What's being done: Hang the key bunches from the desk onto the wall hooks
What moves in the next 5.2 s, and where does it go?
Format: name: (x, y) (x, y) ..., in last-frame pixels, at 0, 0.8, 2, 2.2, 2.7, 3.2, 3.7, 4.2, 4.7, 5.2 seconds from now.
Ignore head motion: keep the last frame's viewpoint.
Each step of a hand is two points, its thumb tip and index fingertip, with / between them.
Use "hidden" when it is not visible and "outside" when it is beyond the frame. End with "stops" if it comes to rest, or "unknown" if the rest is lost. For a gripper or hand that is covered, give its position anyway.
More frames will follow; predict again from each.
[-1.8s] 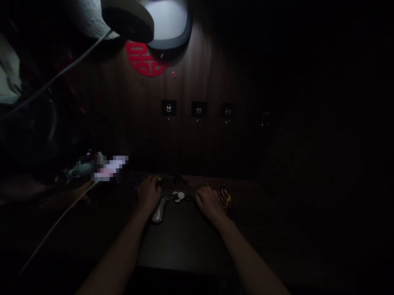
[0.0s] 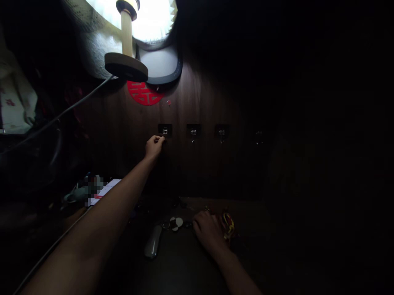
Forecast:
small key with yellow tag: (161, 140) (163, 138) (163, 149) stops
dark key bunch with strap: hidden hidden hidden hidden hidden hidden (181, 207) (184, 212) (189, 214) (184, 213)
left hand: (164, 138)/(163, 141) (167, 136)/(164, 140) (159, 180)/(158, 179) (157, 190)/(156, 188) (163, 209)/(164, 203) (162, 205)/(164, 204) (177, 204)/(179, 205) (182, 211)/(183, 206) (184, 216)/(186, 214) (184, 216)/(186, 217)
right hand: (196, 221)/(192, 224) (196, 221)/(192, 223) (195, 220)/(192, 223) (195, 220)/(192, 222) (194, 222)/(191, 223) (191, 219)/(188, 219) (187, 216)/(185, 203) (187, 215)/(185, 208) (196, 208)/(194, 207) (190, 214)/(188, 210)

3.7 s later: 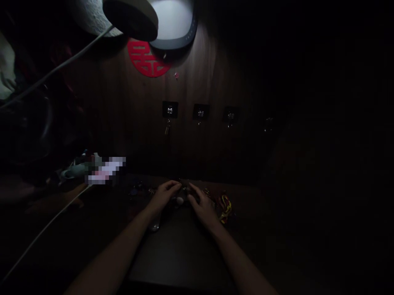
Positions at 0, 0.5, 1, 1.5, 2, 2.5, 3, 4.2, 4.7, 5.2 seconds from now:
dark key bunch with strap: (184, 188) (186, 192) (191, 195) (188, 193) (188, 192) (165, 149) (166, 125) (168, 130) stops
left hand: (181, 185)/(182, 186) (185, 192)/(186, 187) (187, 196)/(189, 195) (188, 196)/(189, 196) (184, 190)/(185, 190) (164, 142)/(163, 145) (164, 118)/(168, 116) (165, 155)/(162, 150) (161, 180)/(159, 176) (148, 184)/(153, 181)
right hand: (189, 196)/(188, 184) (190, 195)/(188, 189) (199, 189)/(197, 188) (193, 194)/(190, 191) (194, 193)/(191, 191) (198, 191)/(196, 184) (199, 192)/(196, 184) (199, 194)/(195, 185) (197, 194)/(193, 186) (196, 196)/(191, 190)

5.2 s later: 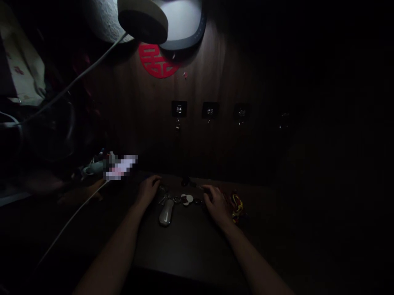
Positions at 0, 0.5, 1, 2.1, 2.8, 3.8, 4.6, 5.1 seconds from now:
key ring with dark red tag: (163, 189) (164, 190) (166, 181) (181, 182) (180, 182) (178, 122) stops
left hand: (159, 181)/(163, 179) (165, 188)/(166, 185) (166, 175)/(168, 178) (180, 183)/(181, 182) (177, 181)/(179, 181) (176, 117)/(177, 118) (169, 135)/(169, 134) (155, 174)/(156, 171)
right hand: (206, 194)/(201, 188) (204, 195)/(198, 192) (191, 182)/(186, 181) (184, 183)/(182, 184) (184, 182)/(182, 184) (190, 182)/(187, 177) stops

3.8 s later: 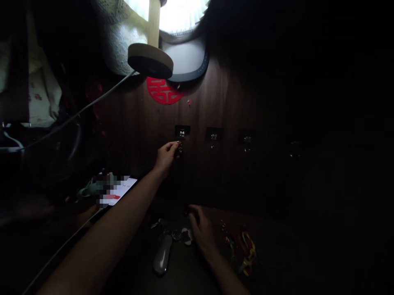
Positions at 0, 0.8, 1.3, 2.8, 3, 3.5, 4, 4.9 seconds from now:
small dark key bunch: hidden hidden (152, 207) (154, 211) (157, 210) (158, 206) (163, 195) (180, 148)
left hand: (178, 143)/(180, 143) (170, 160)/(171, 158) (153, 203)/(154, 199) (152, 202)/(154, 203) (153, 202)/(155, 203) (154, 204)/(156, 201) (162, 194)/(162, 190) (180, 147)/(179, 144)
right hand: (192, 215)/(189, 208) (191, 216)/(187, 209) (190, 217)/(186, 209) (186, 221)/(182, 212) (186, 221)/(181, 213) (188, 221)/(182, 213) (191, 222)/(186, 215) (192, 221)/(186, 213)

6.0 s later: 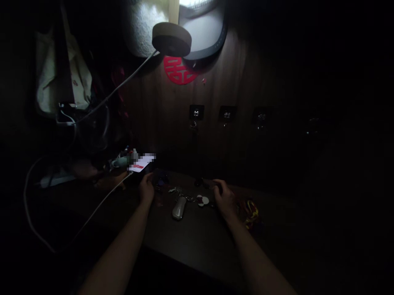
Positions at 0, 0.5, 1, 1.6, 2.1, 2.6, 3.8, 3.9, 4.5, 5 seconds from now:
silver keys on ring: (174, 190) (174, 190) (174, 190) (178, 191) (177, 188) (182, 182) (203, 183) (206, 182) (205, 161) (195, 126)
left hand: (150, 183)/(154, 174) (156, 183)/(159, 181) (165, 182)/(169, 181) (177, 191)/(179, 187) (172, 189)/(176, 187) (177, 181)/(178, 181) (174, 180)/(175, 181) (172, 179)/(173, 180) (173, 184)/(176, 183) (173, 184)/(176, 183)
right hand: (216, 187)/(212, 182) (215, 187)/(211, 182) (214, 187)/(210, 183) (213, 187)/(208, 183) (209, 190)/(202, 187) (201, 191)/(195, 184) (203, 181)/(204, 184) (207, 179)/(208, 182) (205, 154)/(205, 153) (195, 122)/(194, 122)

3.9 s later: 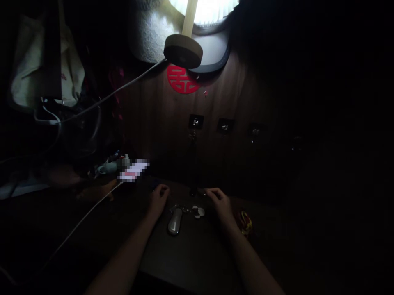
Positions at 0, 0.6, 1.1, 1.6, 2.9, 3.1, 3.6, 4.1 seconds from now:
silver keys on ring: (204, 193) (203, 171) (194, 135) (193, 138) stops
key bunch with blue fob: (167, 194) (167, 194) (167, 194) (167, 194) (167, 194) (165, 196) (159, 207) (159, 209)
left hand: (168, 189)/(169, 190) (168, 194)/(171, 193) (168, 194)/(171, 193) (168, 194)/(171, 193) (150, 194)/(156, 196) (156, 193)/(160, 188) (147, 188)/(147, 195) (145, 190)/(148, 185)
right hand: (206, 190)/(207, 193) (206, 165)/(205, 163) (196, 131)/(195, 132) (195, 139)/(195, 134) (205, 200)/(199, 193) stops

